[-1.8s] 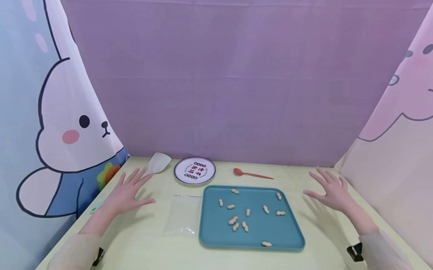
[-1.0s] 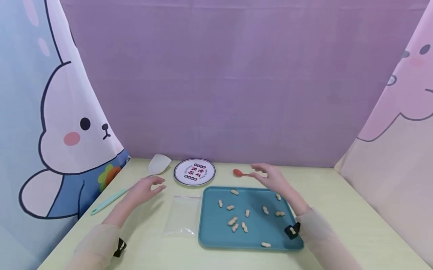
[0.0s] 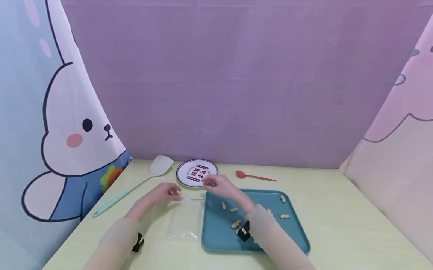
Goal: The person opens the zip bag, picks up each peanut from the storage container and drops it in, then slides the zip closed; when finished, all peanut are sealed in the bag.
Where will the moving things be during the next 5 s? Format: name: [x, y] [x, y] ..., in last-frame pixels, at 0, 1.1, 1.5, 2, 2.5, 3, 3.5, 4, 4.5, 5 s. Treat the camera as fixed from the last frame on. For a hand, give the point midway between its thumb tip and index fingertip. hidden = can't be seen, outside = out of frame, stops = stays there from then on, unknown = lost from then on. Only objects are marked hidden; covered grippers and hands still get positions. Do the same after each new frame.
clear zip bag: [185, 218] [181, 214] [184, 211] [188, 207] [188, 203] [185, 202] [189, 198] [192, 194] [194, 191] [194, 191]
left hand: [179, 196] [181, 194] [181, 186] [190, 187] [188, 187] [189, 189] [190, 189] [188, 191] [186, 192] [182, 187]
right hand: [201, 186] [192, 195] [193, 193] [193, 191] [192, 188] [191, 191] [192, 190] [196, 188] [198, 187] [200, 188]

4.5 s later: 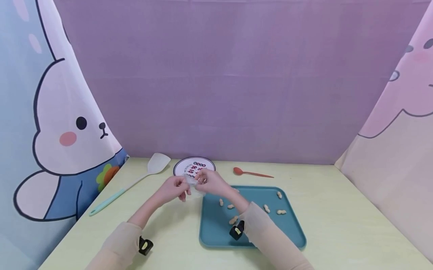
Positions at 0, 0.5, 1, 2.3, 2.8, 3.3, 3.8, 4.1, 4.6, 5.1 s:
left hand: [183, 190] [179, 185] [185, 179] [190, 181] [191, 185] stops
right hand: [195, 184] [197, 185] [196, 183] [194, 185] [194, 187] [195, 189] [204, 185] [229, 182] [270, 185] [278, 193]

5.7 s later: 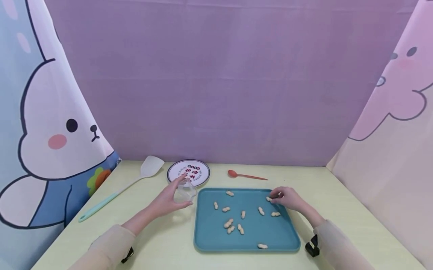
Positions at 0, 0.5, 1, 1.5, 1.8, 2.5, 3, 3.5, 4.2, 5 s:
peanut in shell: [269, 199] [269, 199] [268, 194] [240, 186] [221, 184] [191, 185] hidden hidden hidden hidden
right hand: [270, 199] [269, 202] [267, 195] [239, 187] [221, 185] [192, 185] [189, 188] [196, 187] [246, 189] [274, 209]

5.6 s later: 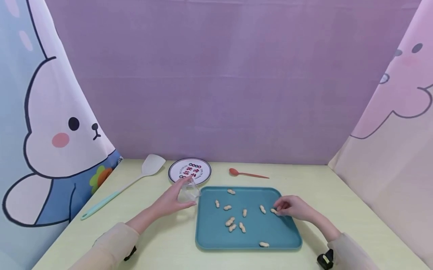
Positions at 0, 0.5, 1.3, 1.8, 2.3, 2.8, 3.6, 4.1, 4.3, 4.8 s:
peanut in shell: [275, 211] [274, 212] [267, 203] [242, 191] [216, 185] [199, 187] hidden hidden hidden hidden
right hand: [274, 212] [274, 215] [267, 206] [242, 193] [214, 186] [199, 188] [196, 188] [222, 186] [236, 188] [259, 200]

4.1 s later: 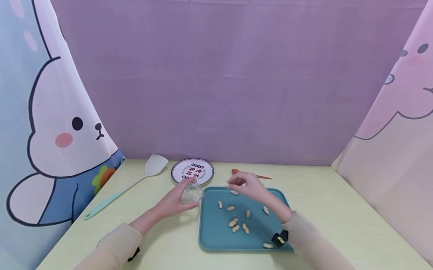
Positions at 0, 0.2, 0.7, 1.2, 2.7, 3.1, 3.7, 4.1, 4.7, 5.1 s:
peanut in shell: [266, 210] [266, 210] [266, 210] [266, 210] [266, 208] [257, 193] [225, 185] [204, 186] [197, 189] hidden
right hand: [226, 186] [240, 189] [263, 201] [264, 206] [266, 210] [257, 195] [224, 187] [204, 188] [196, 189] [203, 189]

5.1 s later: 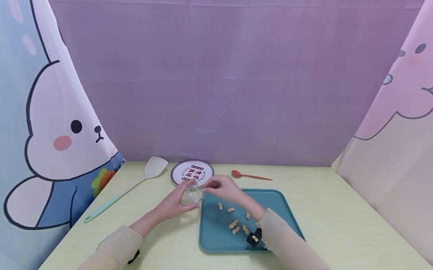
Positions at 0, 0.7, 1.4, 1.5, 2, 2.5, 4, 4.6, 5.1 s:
peanut in shell: [267, 247] [267, 247] [267, 247] [267, 247] [267, 247] [262, 238] [236, 199] [208, 190] [197, 194]
right hand: [202, 190] [241, 204] [254, 227] [255, 231] [263, 245] [259, 238] [235, 202] [207, 191] [196, 192]

